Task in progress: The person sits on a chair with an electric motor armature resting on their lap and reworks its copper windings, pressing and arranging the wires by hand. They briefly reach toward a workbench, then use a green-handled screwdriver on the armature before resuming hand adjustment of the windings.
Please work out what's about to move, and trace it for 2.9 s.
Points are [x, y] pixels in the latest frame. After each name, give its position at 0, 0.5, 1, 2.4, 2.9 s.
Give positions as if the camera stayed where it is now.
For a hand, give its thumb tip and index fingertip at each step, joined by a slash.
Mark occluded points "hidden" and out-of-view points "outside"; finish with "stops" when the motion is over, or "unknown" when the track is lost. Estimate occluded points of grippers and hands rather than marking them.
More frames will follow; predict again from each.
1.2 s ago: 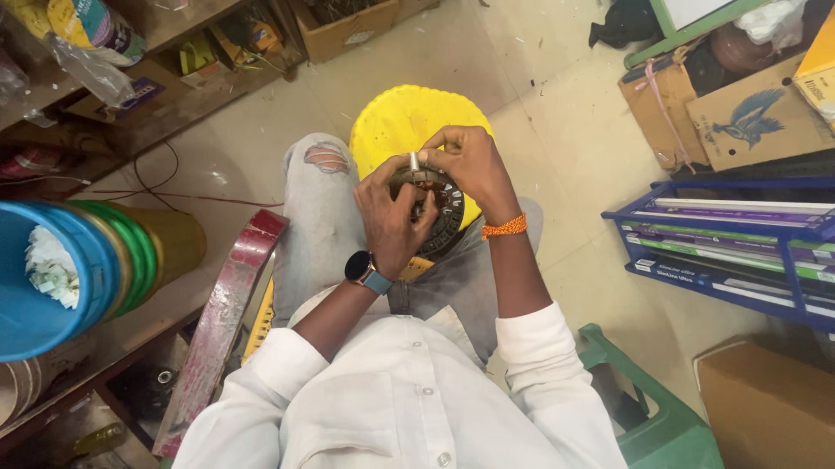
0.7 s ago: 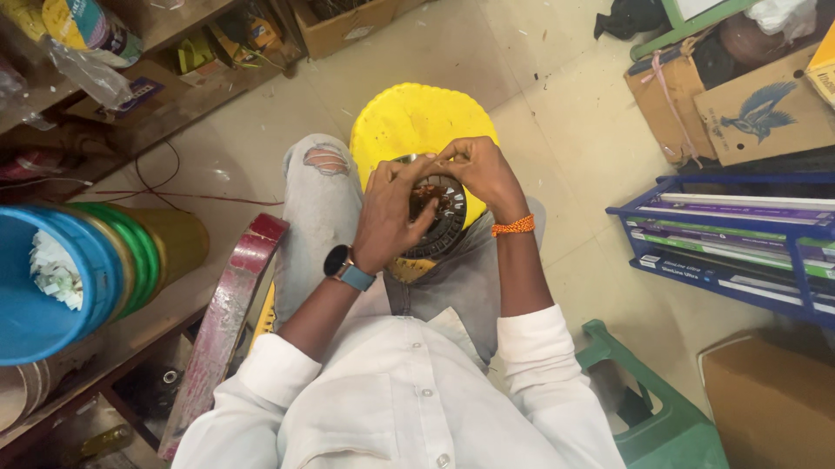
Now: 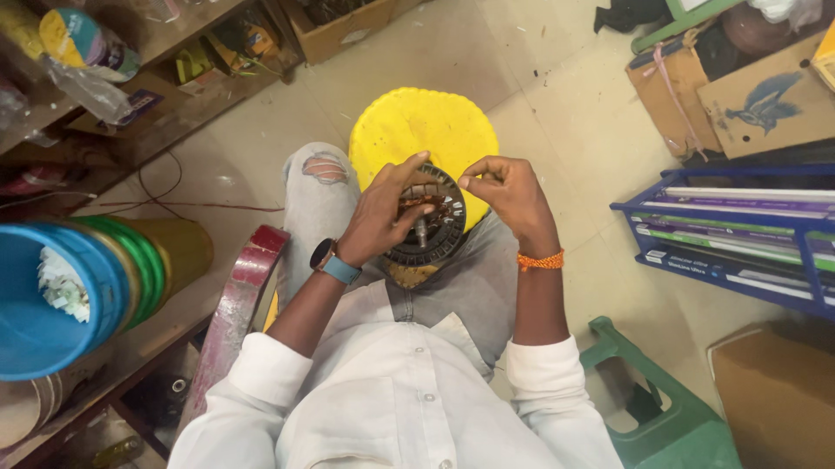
left hand: [430, 211]/[421, 150] [425, 217]/[444, 178] [430, 229]/[442, 207] [433, 211]/[438, 161] [432, 210]/[444, 171]
right hand: [463, 183]/[463, 185] [451, 210]/[455, 209] [449, 251]/[451, 244] [456, 186]/[460, 186] [454, 207]/[461, 206]

